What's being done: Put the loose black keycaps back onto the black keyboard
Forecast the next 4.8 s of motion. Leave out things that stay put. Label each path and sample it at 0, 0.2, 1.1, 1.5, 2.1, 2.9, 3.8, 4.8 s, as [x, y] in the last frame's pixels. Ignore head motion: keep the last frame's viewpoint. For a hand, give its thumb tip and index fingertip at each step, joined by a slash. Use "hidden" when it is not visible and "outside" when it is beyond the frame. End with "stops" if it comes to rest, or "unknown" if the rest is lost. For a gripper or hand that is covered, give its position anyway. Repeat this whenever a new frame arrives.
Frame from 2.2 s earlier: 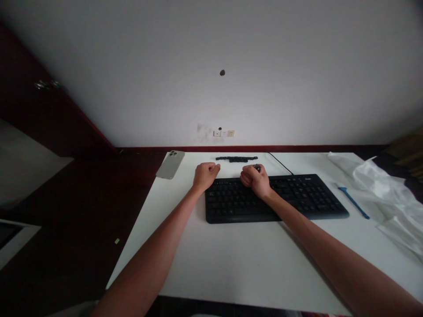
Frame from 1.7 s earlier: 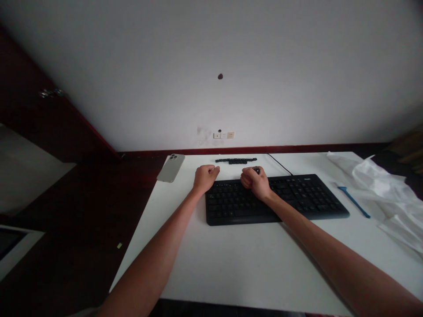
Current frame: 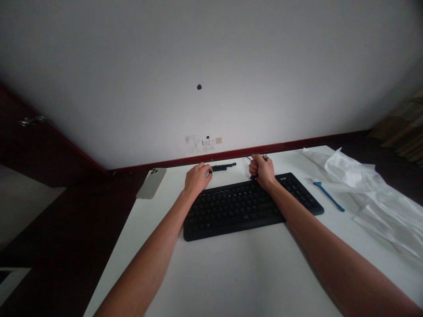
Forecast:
black keycap: [210, 173] [209, 172] [215, 182] [213, 185] [213, 184] [230, 193] [230, 198] hidden
left hand: [210, 174]/[212, 172] [209, 174]/[211, 172] [212, 180]/[213, 182] [213, 182]/[213, 182] [212, 187]/[211, 184] [228, 195]/[230, 194] [231, 197]/[231, 197] [230, 189]/[228, 190]

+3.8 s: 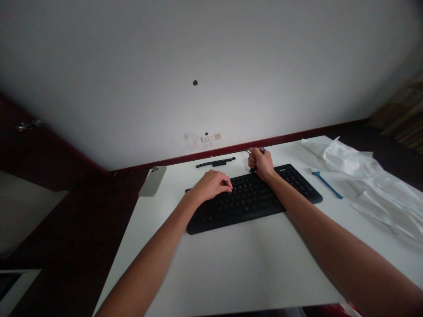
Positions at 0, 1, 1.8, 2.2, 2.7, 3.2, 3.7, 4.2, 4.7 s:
black keycap: [198, 166] [198, 166] [198, 166] [198, 166] [198, 166] [197, 167] [204, 182] [209, 189] [209, 189]
small black hand tool: [262, 151] [263, 151] [234, 171] [232, 171] stops
left hand: [232, 190]/[232, 191] [230, 183]/[229, 184] [202, 162]/[194, 173] [194, 160]/[191, 170] [198, 170]/[197, 163] [197, 169]/[198, 162] [203, 183]/[207, 180] [208, 189]/[211, 188] [208, 189]/[212, 190]
right hand: [247, 149]/[260, 155] [248, 149]/[261, 155] [218, 173]/[233, 182] [217, 173]/[230, 182] stops

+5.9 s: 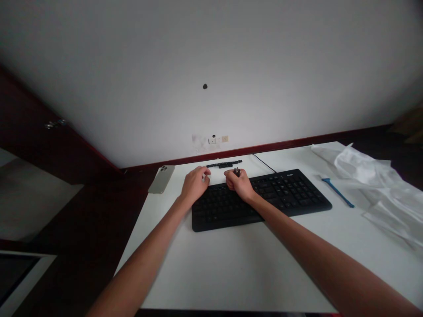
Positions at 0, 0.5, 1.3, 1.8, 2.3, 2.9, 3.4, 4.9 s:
black keycap: [208, 166] [208, 166] [219, 187] [219, 187] [220, 188] hidden hidden hidden
black keycap: [212, 166] [212, 166] [212, 166] [212, 166] [212, 166] [212, 166] [212, 166] [226, 188]
small black hand tool: [237, 172] [237, 172] [236, 172] [237, 171] [236, 172] [236, 172] [265, 158] [279, 154]
left hand: [207, 178]/[211, 176] [207, 169]/[210, 163] [219, 189]/[222, 188] [219, 188]/[222, 188] [217, 190]/[223, 190] [214, 191]/[222, 192] [212, 169]/[212, 160] [225, 187]/[228, 188]
right hand: [224, 172]/[234, 182] [224, 173]/[235, 181] [223, 172]/[234, 181] [224, 171]/[234, 181] [224, 172]/[235, 181] [224, 172]/[234, 182] [250, 157]/[260, 164] [264, 150]/[277, 157]

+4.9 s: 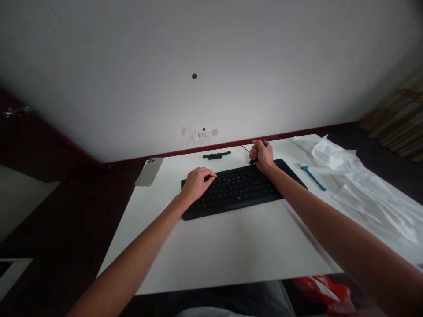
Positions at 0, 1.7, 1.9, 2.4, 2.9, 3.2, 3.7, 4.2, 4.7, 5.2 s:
black keycap: [205, 157] [205, 157] [205, 157] [205, 157] [205, 157] [205, 156] [215, 158] [221, 173] stops
left hand: [214, 177]/[217, 178] [211, 179]/[217, 181] [211, 181]/[217, 182] [199, 146]/[205, 143] [203, 158]/[205, 154] [204, 158]/[206, 157] [211, 161]/[216, 160] [217, 176]/[221, 175] stops

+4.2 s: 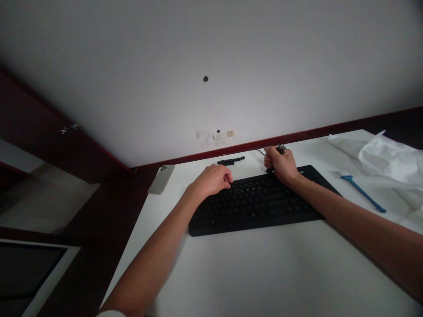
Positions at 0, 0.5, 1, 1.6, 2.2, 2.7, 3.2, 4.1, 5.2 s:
left hand: [228, 187]/[232, 186] [229, 189]/[232, 188] [229, 188]/[231, 187] [229, 188]/[232, 187] [231, 189]/[232, 188] [231, 187]/[234, 183] [230, 187]/[232, 185] [219, 168]/[220, 165] [217, 165]/[220, 161]

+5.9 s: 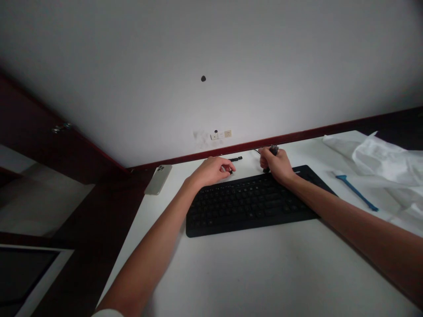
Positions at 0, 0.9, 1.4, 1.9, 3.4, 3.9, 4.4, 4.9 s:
black keycap: [232, 173] [234, 185] [234, 185] [234, 185] hidden hidden hidden hidden
left hand: [229, 173]/[235, 172] [232, 188]/[235, 185] stops

